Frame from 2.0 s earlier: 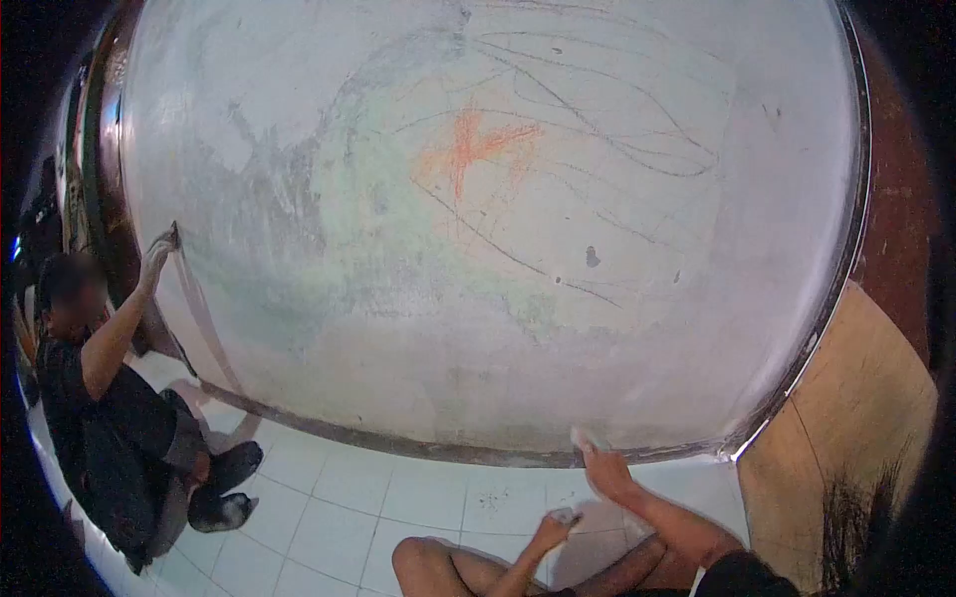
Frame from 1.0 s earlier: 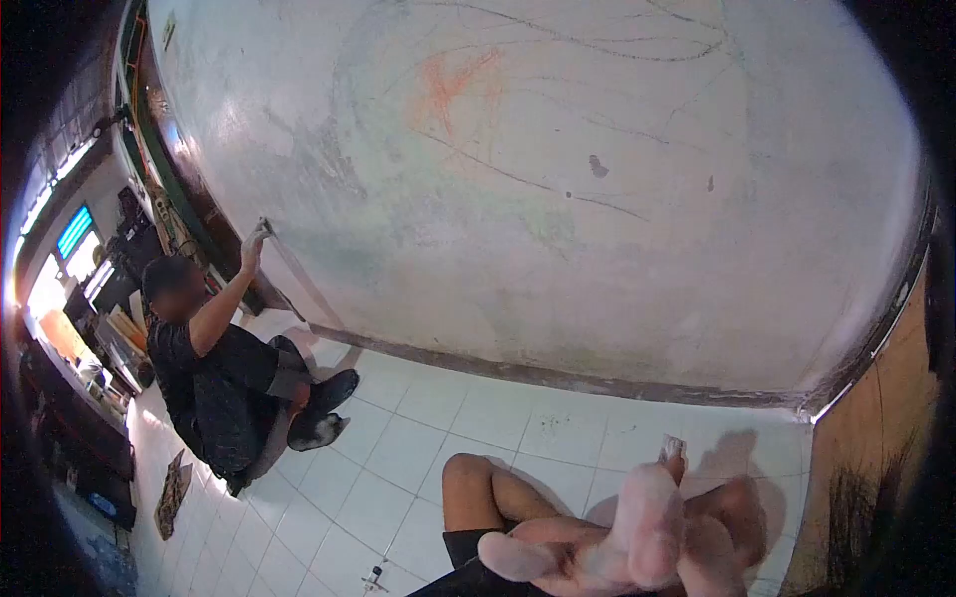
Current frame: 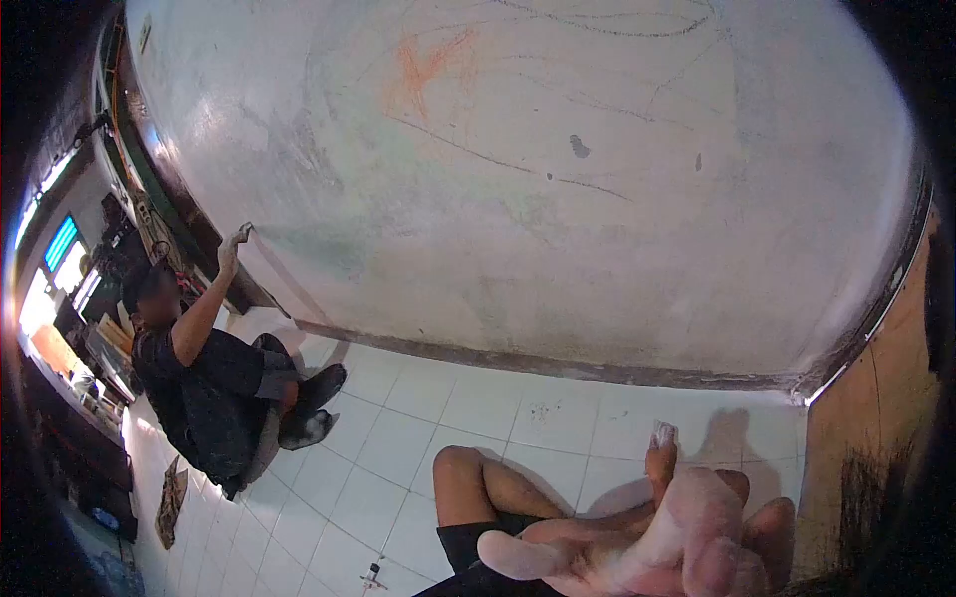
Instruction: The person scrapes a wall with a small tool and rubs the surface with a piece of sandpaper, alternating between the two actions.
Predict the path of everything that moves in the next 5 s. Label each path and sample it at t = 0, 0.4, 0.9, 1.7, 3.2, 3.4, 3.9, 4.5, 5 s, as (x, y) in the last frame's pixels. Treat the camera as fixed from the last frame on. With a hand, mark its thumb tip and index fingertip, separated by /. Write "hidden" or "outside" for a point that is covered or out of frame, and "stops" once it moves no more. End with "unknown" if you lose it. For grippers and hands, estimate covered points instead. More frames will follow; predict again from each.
piece of sandpaper: (665, 434) (664, 434) (664, 435) (510, 193) (498, 189) (567, 229) (527, 197) (512, 191) (519, 199)
small thin white stick (cigarette): hidden hidden (604, 408) (572, 427) (561, 430) (563, 434) (570, 432) stops
left hand: outside (565, 592)/(734, 567) (597, 404)/(614, 396) (576, 425)/(582, 426) (558, 416)/(572, 430) (558, 419)/(575, 431) (565, 418)/(581, 430) (565, 405)/(577, 417) (571, 412)/(577, 422)
right hand: (652, 439)/(666, 427) (649, 445)/(665, 429) (652, 451)/(669, 428) (532, 223)/(512, 201) (524, 214)/(499, 194) (589, 257)/(564, 228) (550, 228)/(512, 200) stops

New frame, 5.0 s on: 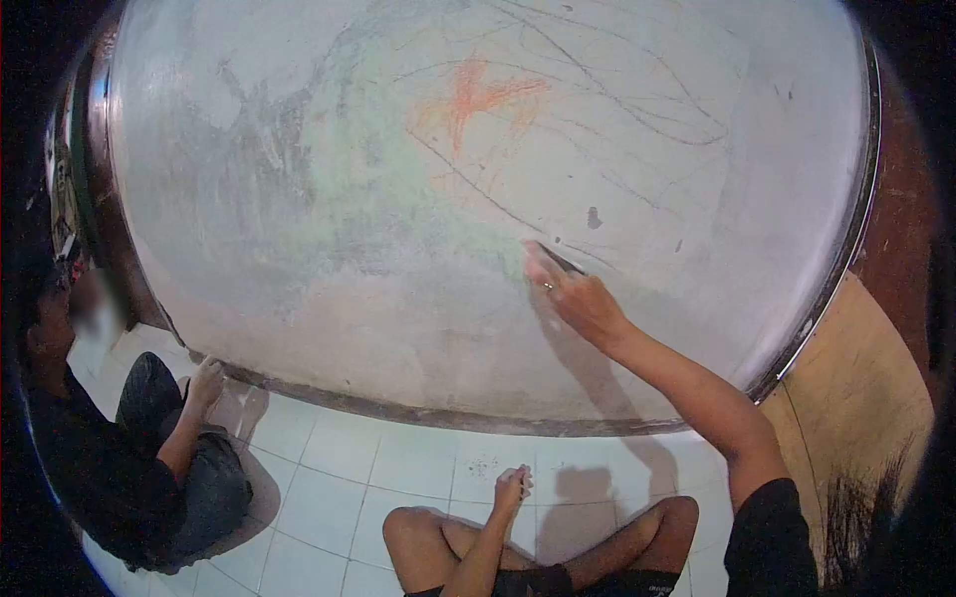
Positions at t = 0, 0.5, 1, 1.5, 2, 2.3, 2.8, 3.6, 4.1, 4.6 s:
piece of sandpaper: (533, 257) (549, 279) (571, 380) (560, 504) (558, 493) (473, 284) (530, 223) (522, 200) (520, 186) (528, 452)
small thin white stick (cigarette): (523, 479) (528, 482) (526, 484) (544, 494) (575, 480) stops
left hand: (523, 465)/(528, 474) (528, 474)/(530, 484) (536, 483)/(527, 487) (560, 493)/(560, 498) (554, 490)/(545, 493) (498, 296)/(482, 284) (546, 246)/(530, 209) (549, 243)/(534, 205) (546, 231)/(537, 191) (528, 462)/(525, 449)
right hand: (556, 283)/(533, 256) (568, 300)/(549, 277) (583, 408)/(573, 380) (554, 508)/(556, 498) (569, 479)/(567, 479) stops

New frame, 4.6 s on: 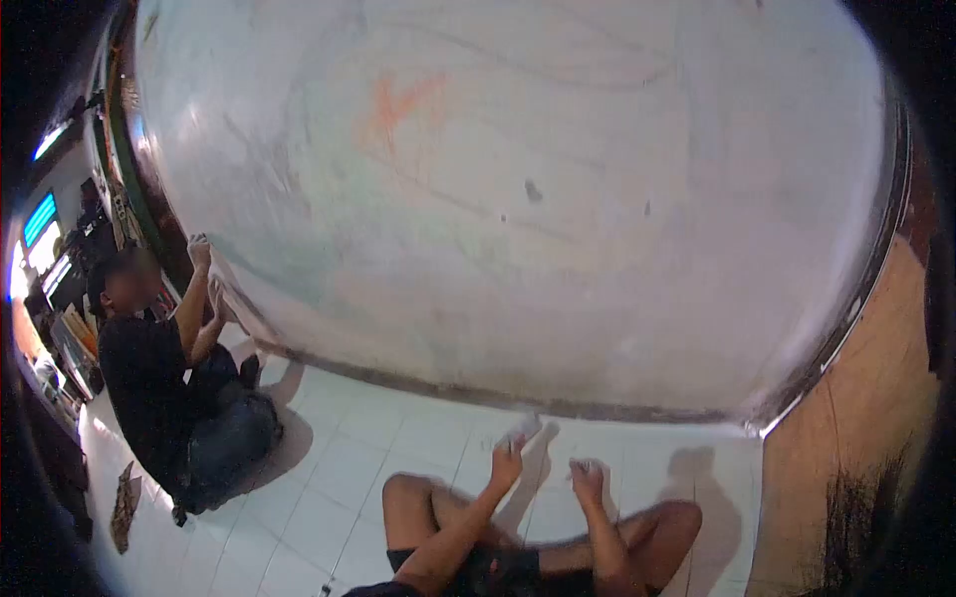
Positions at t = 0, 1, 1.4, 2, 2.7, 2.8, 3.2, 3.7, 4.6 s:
piece of sandpaper: (523, 431) (571, 453) (627, 312) (638, 282) (655, 260) (630, 284) (594, 467) (569, 473) (560, 481)
small thin white stick (cigarette): (577, 469) (539, 464) (519, 460) (404, 424) (461, 462) (465, 463) (505, 403) (815, 441) hidden
left hand: (520, 441)/(521, 429) (556, 467)/(569, 466) (515, 458)/(523, 458) (392, 419)/(403, 417) (450, 457)/(454, 459) (459, 456)/(463, 457) (491, 392)/(495, 382) (795, 519)/(832, 442) (714, 552)/(730, 493)
right hand: (573, 462)/(573, 468) (564, 458)/(567, 447) (627, 333)/(629, 303) (655, 307)/(641, 274) (659, 295)/(645, 261) (641, 310)/(629, 281) (587, 467)/(595, 452) (561, 482)/(567, 479) (553, 485)/(559, 484)

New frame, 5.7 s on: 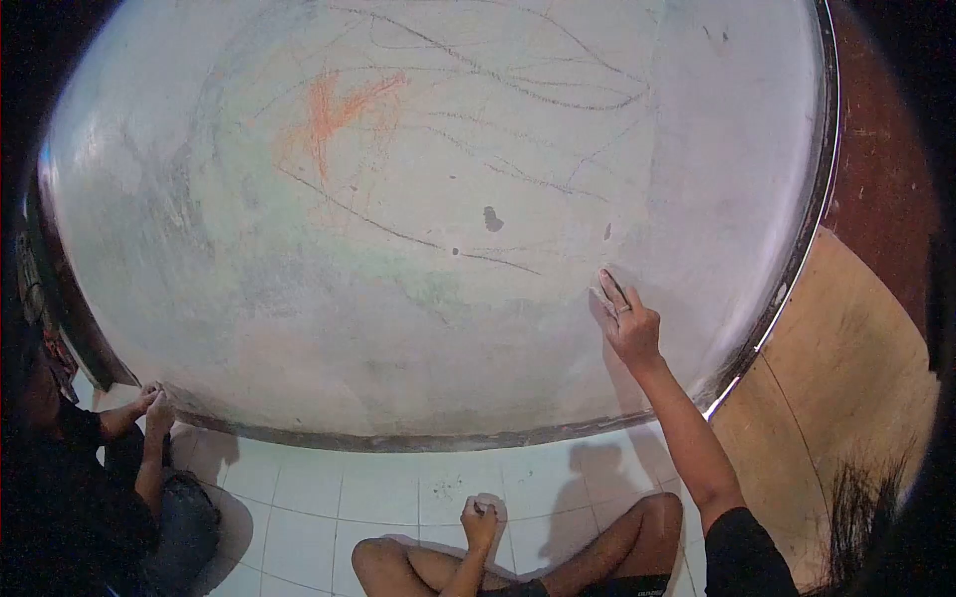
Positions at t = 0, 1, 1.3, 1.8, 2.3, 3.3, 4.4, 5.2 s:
piece of sandpaper: (603, 290) (567, 307) (565, 302) (562, 314) (565, 315) (580, 283) (591, 278) (557, 321)
right hand: (601, 305)/(606, 280) (578, 322)/(563, 298) (579, 319)/(566, 293) (581, 322)/(562, 299) (591, 331)/(564, 313) (604, 301)/(599, 296) (605, 306)/(582, 280) (592, 323)/(560, 302)

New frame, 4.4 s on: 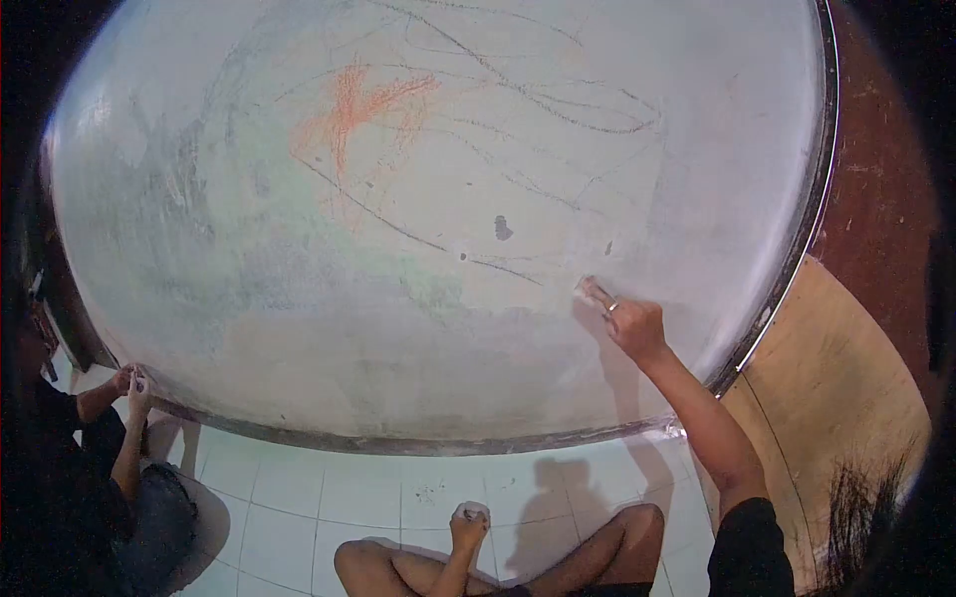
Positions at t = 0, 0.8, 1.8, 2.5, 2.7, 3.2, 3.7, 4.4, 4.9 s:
piece of sandpaper: (589, 291) (554, 331) (513, 517) (515, 514) (495, 464) (455, 350) (442, 211) (448, 242) (453, 278)
small thin white stick (cigarette): (472, 513) (472, 512) (484, 510) (542, 492) (558, 487) (543, 494) (535, 495) (526, 502) (589, 502)
left hand: (480, 513)/(478, 513) (481, 510)/(478, 511) (496, 510)/(500, 505) (517, 520)/(512, 524) (498, 472)/(493, 466) (476, 363)/(456, 332) (471, 248)/(449, 208) (483, 273)/(455, 235) (476, 311)/(463, 275)
right hand: (600, 319)/(581, 293) (587, 334)/(558, 313) (512, 531)/(510, 515) (516, 510)/(518, 502) (545, 486)/(552, 479) (536, 491)/(546, 484) (523, 493)/(528, 492) (520, 500)/(518, 508) (686, 469)/(686, 458)

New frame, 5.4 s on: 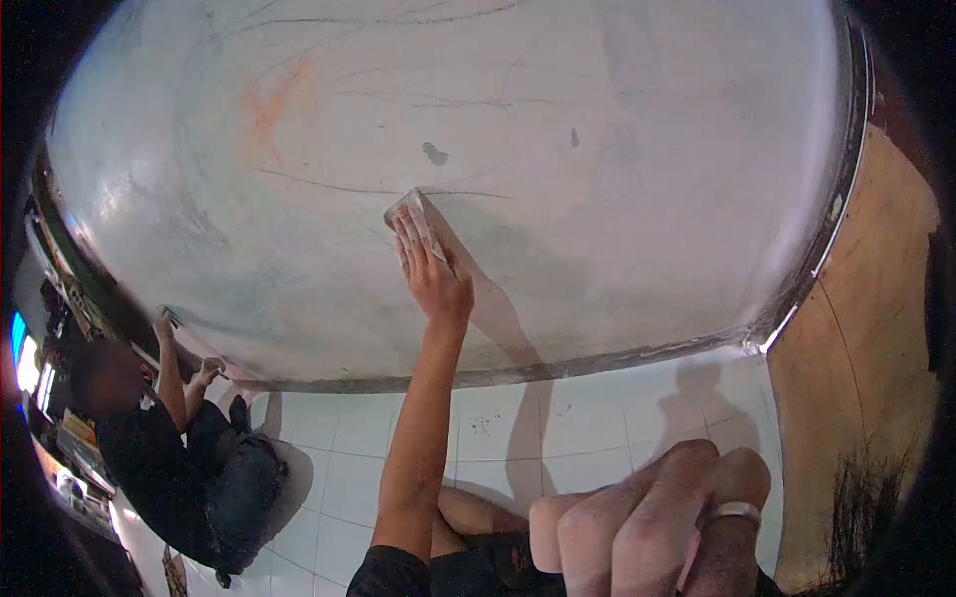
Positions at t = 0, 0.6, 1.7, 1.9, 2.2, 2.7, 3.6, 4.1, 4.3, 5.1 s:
piece of sandpaper: (406, 212) (407, 211) (408, 210) (406, 211) (406, 212) (404, 212) (426, 248) (367, 178) (423, 242) (428, 240)
left hand: (441, 241)/(416, 209) (440, 241)/(417, 208) (441, 240)/(416, 208) (441, 241)/(416, 208) (442, 240)/(416, 209) (438, 240)/(415, 209) (452, 271)/(427, 238) (410, 202)/(376, 175) (445, 262)/(417, 234) (454, 253)/(434, 224)
right hand: outside (818, 494)/(800, 540) (808, 471)/(767, 511) (749, 487)/(769, 475) (725, 434)/(756, 455) outside/(703, 575) (704, 424)/(654, 419) (630, 427)/(625, 430) (608, 427)/(607, 429) (601, 436)/(602, 440)

